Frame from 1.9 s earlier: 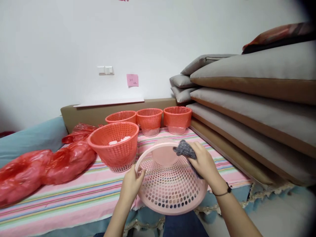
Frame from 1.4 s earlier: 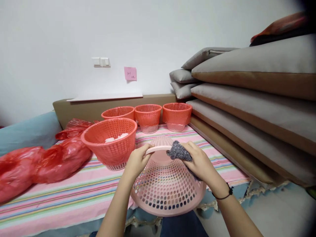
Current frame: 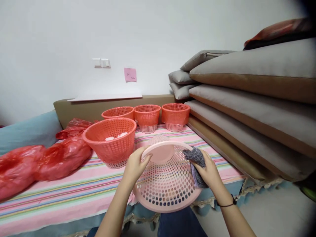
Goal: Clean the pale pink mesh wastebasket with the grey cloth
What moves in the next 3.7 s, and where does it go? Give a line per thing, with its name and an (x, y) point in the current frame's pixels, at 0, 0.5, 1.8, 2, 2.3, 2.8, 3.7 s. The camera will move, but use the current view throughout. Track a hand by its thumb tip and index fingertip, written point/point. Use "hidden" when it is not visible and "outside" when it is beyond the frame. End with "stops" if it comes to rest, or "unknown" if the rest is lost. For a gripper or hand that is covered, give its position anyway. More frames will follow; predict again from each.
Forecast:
pale pink mesh wastebasket: (166, 174) (161, 177) (162, 176) (162, 177) (166, 175) (166, 180) (164, 172)
grey cloth: (196, 161) (191, 186) (194, 182) (191, 192) (196, 165) (167, 150) (200, 167)
left hand: (149, 155)/(151, 149) (136, 163)/(139, 159) (143, 154)/(145, 157) (142, 155)/(143, 157) (139, 164)/(137, 170) (147, 155)/(150, 155) (138, 167)/(138, 160)
right hand: (192, 159)/(193, 150) (188, 179)/(195, 173) (190, 177)/(196, 170) (187, 186)/(196, 182) (194, 164)/(195, 154) (173, 152)/(164, 143) (196, 165)/(204, 157)

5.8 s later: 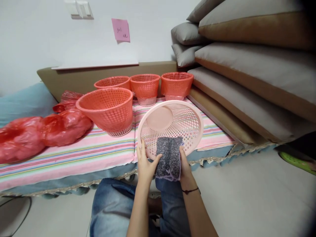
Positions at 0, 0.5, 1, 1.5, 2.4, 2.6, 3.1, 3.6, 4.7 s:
grey cloth: (168, 157) (168, 160) (166, 162) (163, 156) (167, 169) (166, 167) (166, 165) (167, 159) (165, 156)
right hand: (178, 145)/(167, 145) (171, 151)/(172, 146) (171, 155)/(170, 150) unknown

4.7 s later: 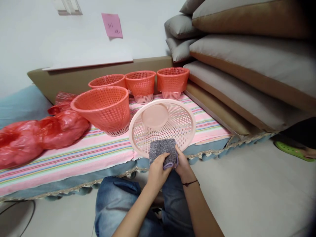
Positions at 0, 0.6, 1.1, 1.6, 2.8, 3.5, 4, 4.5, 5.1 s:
grey cloth: (163, 152) (164, 150) (165, 152) (165, 154) (172, 145) (162, 120) (158, 130) (167, 155) (172, 153)
left hand: (169, 163)/(170, 154) (165, 161)/(174, 149) (165, 164)/(176, 155) (163, 165)/(170, 157) (153, 148)/(141, 140) (149, 142)/(144, 132) (149, 145)/(145, 134) (149, 144)/(143, 135) (147, 145)/(137, 136)
right hand: (174, 143)/(168, 143) (171, 149)/(171, 145) (172, 147)/(170, 146) (170, 149)/(169, 145) (174, 141)/(175, 135) (164, 124)/(156, 114) (158, 135)/(151, 127) (177, 167)/(156, 156) (183, 159)/(164, 145)

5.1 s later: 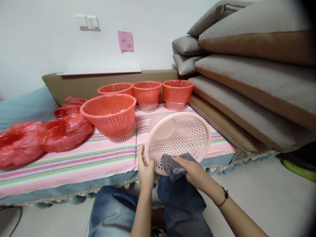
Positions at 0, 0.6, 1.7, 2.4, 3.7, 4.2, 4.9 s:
grey cloth: (178, 165) (162, 138) (171, 173) (193, 172) (164, 145) (172, 167) (176, 177)
left hand: (153, 156)/(142, 144) (155, 163)/(146, 147) (154, 163)/(147, 150) (150, 161)/(147, 147) (156, 165)/(149, 150) (155, 164)/(149, 151) (156, 164)/(150, 155)
right hand: (190, 173)/(170, 157) (161, 143)/(155, 136) (182, 186)/(160, 173) (198, 182)/(179, 179) (166, 149)/(157, 144) (177, 180)/(161, 165) (185, 193)/(164, 175)

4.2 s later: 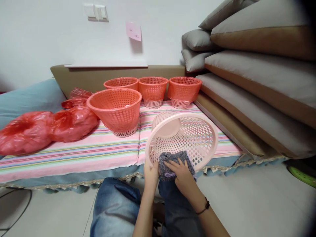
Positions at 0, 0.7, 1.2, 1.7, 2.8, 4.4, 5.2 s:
grey cloth: (175, 165) (178, 174) (185, 176) (178, 172) (167, 139) (185, 177) (164, 137)
left hand: (158, 160)/(153, 147) (159, 160)/(153, 151) (155, 163)/(155, 157) (158, 160)/(154, 152) (157, 161)/(155, 153) (156, 157)/(153, 153) (157, 161)/(157, 161)
right hand: (180, 178)/(164, 162) (186, 191)/(166, 171) (190, 187)/(171, 180) (191, 186)/(168, 167) (166, 143)/(160, 138) (195, 194)/(172, 179) (163, 141)/(159, 133)

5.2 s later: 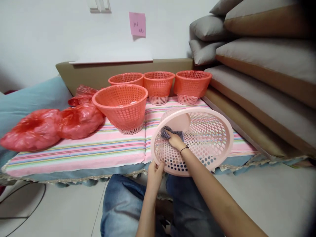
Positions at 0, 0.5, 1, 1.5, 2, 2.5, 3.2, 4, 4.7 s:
grey cloth: (171, 135) (175, 136) (175, 137) (182, 174) (193, 177) (174, 135) (172, 136) (178, 162) (186, 177)
left hand: (166, 160)/(165, 160) (165, 165)/(165, 156) (168, 165)/(167, 156) (168, 164)/(165, 164) (158, 153)/(156, 156) (158, 156)/(159, 161) (157, 156)/(162, 153) (161, 158)/(158, 167) (156, 145)/(149, 156)
right hand: (171, 139)/(165, 131) (171, 139)/(166, 132) (170, 140)/(164, 136) (194, 189)/(171, 174) (205, 189)/(181, 178) (173, 138)/(167, 129) (170, 140)/(166, 134) (185, 177)/(169, 158) (195, 194)/(173, 172)

